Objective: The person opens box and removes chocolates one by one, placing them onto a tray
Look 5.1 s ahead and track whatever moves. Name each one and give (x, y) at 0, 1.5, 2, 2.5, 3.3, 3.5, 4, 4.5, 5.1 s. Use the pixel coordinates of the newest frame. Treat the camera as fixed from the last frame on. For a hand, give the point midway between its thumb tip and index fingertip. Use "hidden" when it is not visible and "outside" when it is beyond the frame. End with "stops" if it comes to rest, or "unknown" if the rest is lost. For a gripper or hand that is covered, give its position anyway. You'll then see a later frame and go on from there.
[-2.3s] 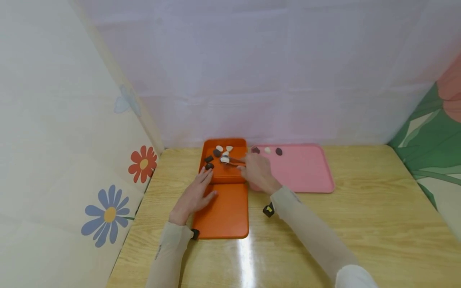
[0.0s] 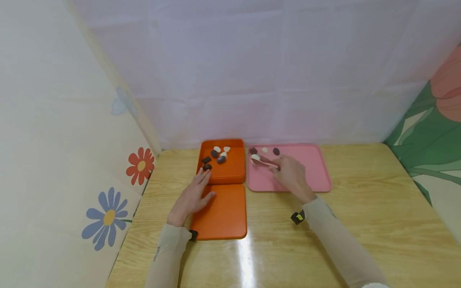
small metal tongs: (267, 162) (275, 162) (272, 157) (262, 155) (244, 153) (240, 154) (234, 156) (230, 159) (229, 160)
right hand: (262, 168) (273, 166) (268, 161) (257, 159) (239, 156) (236, 156) (231, 160) (228, 161) (228, 164)

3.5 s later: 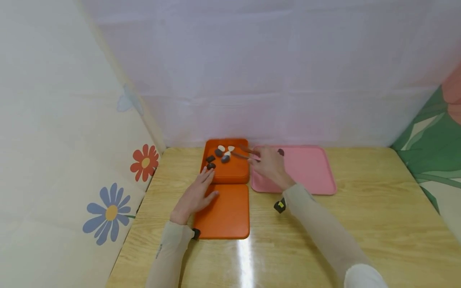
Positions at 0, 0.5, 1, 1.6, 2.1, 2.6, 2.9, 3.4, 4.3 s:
small metal tongs: (244, 154) (238, 155) (234, 158) (233, 160) (233, 160) (233, 161) (234, 160) (237, 160) (247, 161)
dark oval chocolate: (225, 158) (225, 158) (225, 158) (225, 158) (225, 158) (226, 159) (226, 158) (228, 157) (236, 157)
right hand: (241, 156) (235, 160) (232, 160) (232, 163) (232, 164) (231, 166) (232, 166) (235, 166) (244, 166)

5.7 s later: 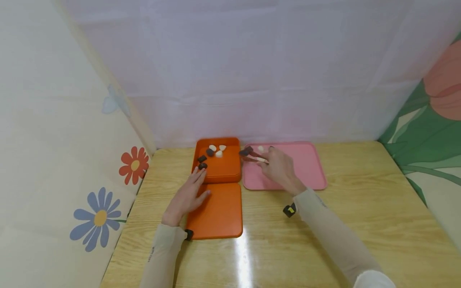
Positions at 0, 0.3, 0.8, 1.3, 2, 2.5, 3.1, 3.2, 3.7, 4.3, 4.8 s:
small metal tongs: (256, 158) (261, 157) (271, 158) (278, 159) (284, 162) (286, 163) (285, 161) (284, 160) (270, 156) (256, 154) (247, 155)
dark oval chocolate: (244, 153) (248, 152) (258, 153) (265, 153) (273, 157) stops
right hand: (250, 161) (254, 162) (264, 161) (271, 163) (278, 167) (279, 167) (279, 165) (278, 164) (266, 160) (250, 157) (243, 159)

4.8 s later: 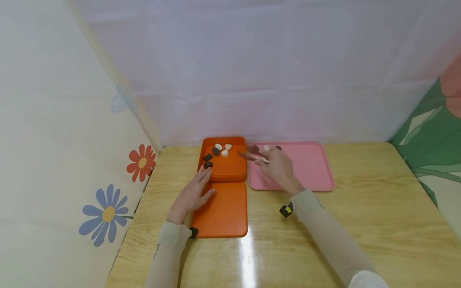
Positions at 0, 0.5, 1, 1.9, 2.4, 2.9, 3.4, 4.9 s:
small metal tongs: (253, 155) (247, 153) (240, 151) (233, 152) (231, 152) (230, 154) (232, 154) (276, 155)
white round chocolate: (225, 153) (225, 153) (225, 153) (225, 153) (225, 153) (224, 153) (225, 151) (262, 148)
right hand: (248, 159) (241, 156) (237, 155) (229, 158) (229, 159) (229, 161) (231, 161) (268, 158)

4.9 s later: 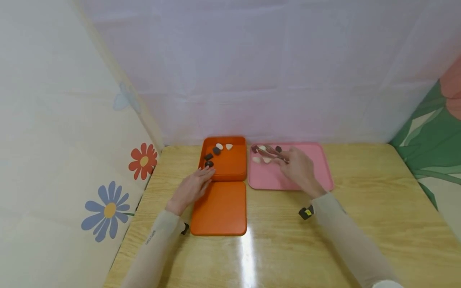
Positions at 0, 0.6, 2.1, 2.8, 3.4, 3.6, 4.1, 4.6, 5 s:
small metal tongs: (275, 155) (287, 159) (292, 171) (291, 169) (281, 165) (274, 162) (263, 154) (245, 148) (239, 148)
white round chocolate: (262, 148) (274, 152) (280, 165) stops
right hand: (268, 158) (281, 163) (287, 177) (288, 175) (276, 169) (269, 165) (255, 157) (242, 151) (236, 153)

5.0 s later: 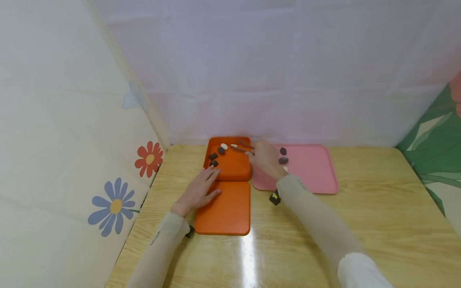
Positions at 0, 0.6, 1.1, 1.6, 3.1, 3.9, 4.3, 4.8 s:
small metal tongs: (244, 148) (241, 147) (239, 148) (239, 148) (243, 147) (253, 155) (266, 158) (275, 166)
white heart-shaped chocolate: (234, 146) (234, 146) (234, 146) (234, 146) (232, 143) (241, 147) (251, 149) (261, 157)
right hand: (241, 153) (237, 153) (236, 155) (237, 156) (238, 152) (249, 158) (259, 163) (270, 170)

